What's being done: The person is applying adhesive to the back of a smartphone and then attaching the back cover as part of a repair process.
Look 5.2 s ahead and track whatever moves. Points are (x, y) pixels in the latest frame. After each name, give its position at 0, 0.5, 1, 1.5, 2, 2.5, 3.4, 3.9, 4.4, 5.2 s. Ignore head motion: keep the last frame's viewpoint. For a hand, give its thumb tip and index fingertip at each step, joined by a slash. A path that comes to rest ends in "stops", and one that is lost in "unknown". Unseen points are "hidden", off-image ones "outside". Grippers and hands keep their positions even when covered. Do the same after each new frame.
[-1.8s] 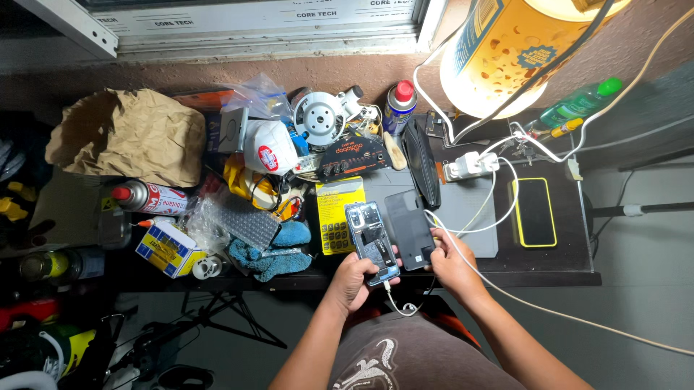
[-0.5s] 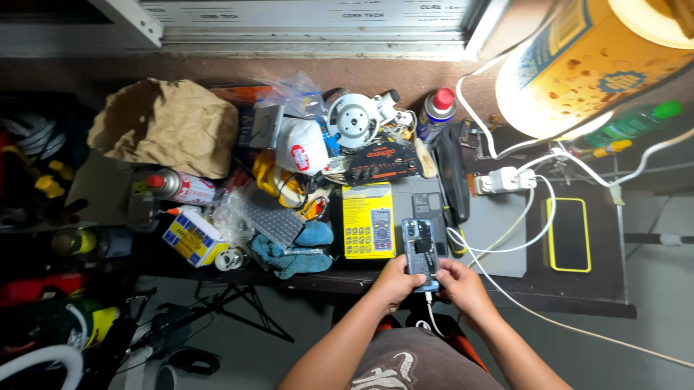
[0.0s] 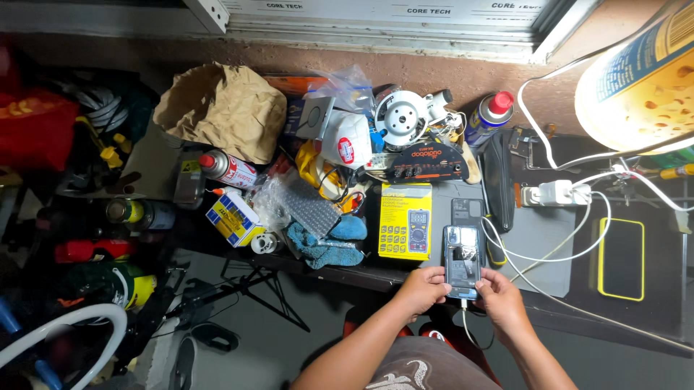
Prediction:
black zip pouch: (497, 182) (497, 182) (499, 184) (498, 179) (493, 176) (502, 211) (506, 208) (496, 188) (496, 190) (499, 203)
silver and yellow adhesive tube: hidden hidden hidden hidden hidden hidden hidden hidden (505, 214) (482, 285)
left hand: (450, 289)/(451, 271) (448, 284)/(456, 279) (447, 280)/(448, 275) (506, 229)/(505, 229) (506, 233)/(499, 232) (507, 191)/(505, 191) (498, 184)/(490, 176) (488, 218)/(487, 214) (483, 219)/(481, 213) (454, 313)/(458, 300)
right hand: (478, 283)/(475, 272) (474, 285)/(478, 271) (501, 243)/(514, 233) (505, 236)/(510, 233) (508, 243)/(512, 246) (510, 251)/(513, 247) (520, 250)/(523, 245) (500, 222)/(508, 213) (502, 219)/(510, 231) (463, 299)/(465, 295)

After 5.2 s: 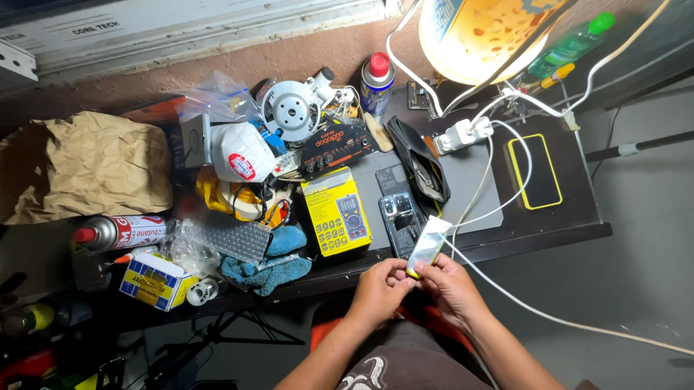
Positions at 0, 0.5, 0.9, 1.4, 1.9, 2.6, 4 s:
smartphone with open back: (403, 225) (403, 225) (403, 225) (403, 225) (403, 225) (403, 225) (370, 249)
silver and yellow adhesive tube: (428, 245) (426, 254) (437, 257) (439, 257) (456, 241) (454, 245) (448, 228)
small white tube cap: hidden (393, 275) hidden hidden hidden (375, 243) hidden
left hand: (412, 282)/(412, 268) (399, 278)/(395, 284) (410, 278)/(406, 295) (406, 274)/(402, 270) (363, 255)/(372, 269) (377, 248)/(373, 244) (385, 248)/(397, 236)
right hand: (416, 266)/(417, 260) (409, 254)/(409, 253) (422, 257)/(420, 247) (426, 256)/(422, 246) (447, 235)/(437, 232) (449, 264)/(445, 265) (444, 241)/(420, 239)

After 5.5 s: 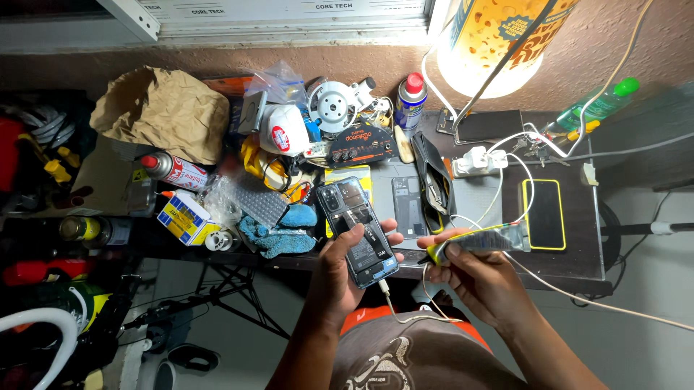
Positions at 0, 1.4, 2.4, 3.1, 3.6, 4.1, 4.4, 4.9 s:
smartphone with open back: (357, 231) (366, 236) (368, 229) (368, 227) (368, 227) (371, 230) stops
silver and yellow adhesive tube: (480, 241) (466, 274) (463, 274) (457, 277) (445, 286) (435, 291) (431, 287) (473, 260)
left hand: (361, 227)/(379, 221) (365, 225)/(388, 226) (366, 218)/(388, 219) (367, 213)/(390, 216) (336, 216)/(386, 213) (348, 220)/(387, 218) (349, 219)/(389, 219) (345, 216)/(393, 213)
right hand: (450, 249)/(435, 242) (438, 265)/(426, 263) (437, 265)/(422, 258) (433, 268)/(414, 258) (417, 274)/(407, 263) (407, 278)/(397, 266) (405, 278)/(396, 266) (438, 253)/(428, 259)

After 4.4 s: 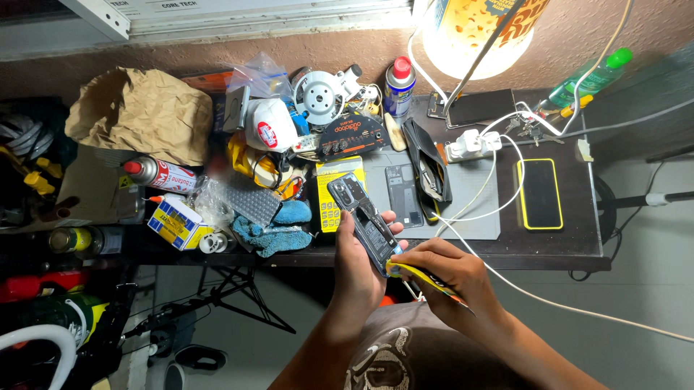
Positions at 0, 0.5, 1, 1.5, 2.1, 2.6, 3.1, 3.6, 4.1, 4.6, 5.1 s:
smartphone with open back: (365, 224) (368, 222) (367, 220) (368, 220) (367, 219) (385, 224) (386, 229) (388, 232) (390, 235) stops
silver and yellow adhesive tube: (429, 281) (471, 249) (454, 268) (442, 272) (442, 266) (481, 206) (446, 186) (437, 190) (431, 196) stops
left hand: (342, 215)/(383, 212) (338, 212)/(387, 206) (339, 210)/(389, 206) (341, 210)/(389, 204) (340, 209)/(390, 205) (356, 212)/(403, 210) (363, 212)/(405, 212) (364, 215)/(402, 213) (367, 216)/(405, 217) (368, 219)/(404, 216) (368, 226)/(404, 223)
right hand: (403, 273)/(393, 261) (435, 245)/(425, 251) (421, 264)/(412, 252) (416, 262)/(407, 254) (422, 256)/(412, 247) (431, 204)/(429, 191) (396, 179)/(394, 171) (390, 185)/(396, 166) (391, 182)/(388, 176) stops

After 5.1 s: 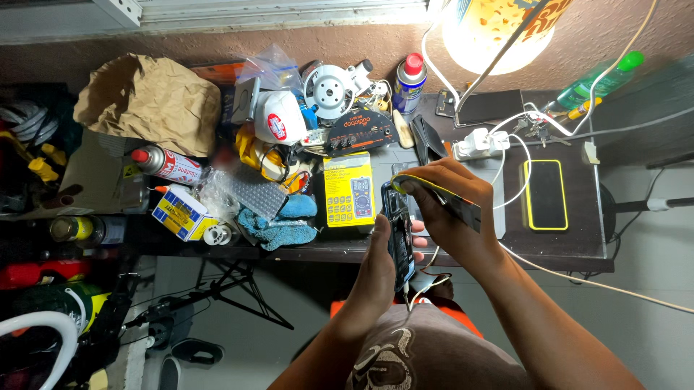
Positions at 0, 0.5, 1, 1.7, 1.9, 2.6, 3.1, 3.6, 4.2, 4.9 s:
silver and yellow adhesive tube: (440, 197) (440, 197) (454, 186) (493, 184) (486, 187) (478, 185) (478, 187) (474, 189) (468, 191) (506, 177)
left hand: (376, 222)/(411, 220) (377, 221)/(411, 218) (373, 222)/(409, 220) (375, 211)/(425, 217) (374, 210)/(425, 216) (376, 209)/(426, 215) (375, 208)/(427, 216) (380, 211)/(427, 219) (384, 212)/(427, 221) (372, 209)/(423, 217)
right hand: (404, 181)/(399, 176) (405, 179)/(400, 176) (418, 169)/(415, 170) (439, 177)/(449, 165) (441, 177)/(440, 175) (440, 171)/(438, 168) (440, 173)/(438, 171) (438, 173)/(434, 172) (438, 177)/(431, 174) (463, 174)/(463, 178)

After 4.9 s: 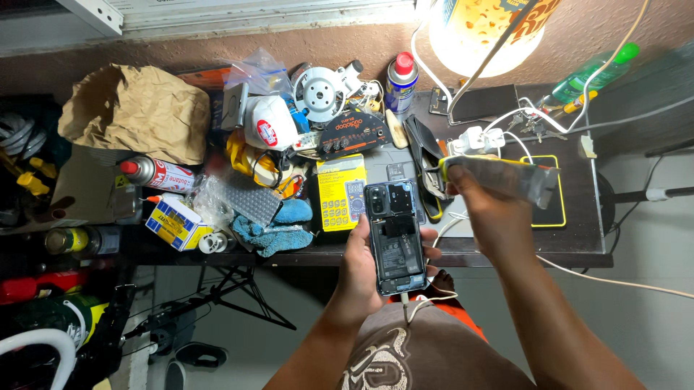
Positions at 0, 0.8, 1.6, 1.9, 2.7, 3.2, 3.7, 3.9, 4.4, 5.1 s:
smartphone with open back: (396, 237) (392, 235) stops
silver and yellow adhesive tube: (500, 179) (459, 200) (456, 204) (506, 185) (475, 207) (479, 212) (475, 219) (474, 222) (463, 228) (456, 228)
left hand: (366, 214)/(418, 221) (358, 214)/(416, 217) (360, 213)/(414, 217) (359, 214)/(412, 217) (355, 213)/(407, 214) (351, 211)/(400, 212) (352, 217)/(399, 216) (353, 211)/(399, 211) (357, 214)/(400, 214) (360, 214)/(404, 215)
right hand: (456, 176)/(457, 181) (423, 187)/(416, 183) (422, 191)/(416, 194) (455, 177)/(459, 155) (447, 193)/(437, 181) (440, 209)/(434, 202) (439, 213)/(431, 219) (436, 215)/(430, 209) (430, 211)/(427, 210) (433, 210)/(422, 211)

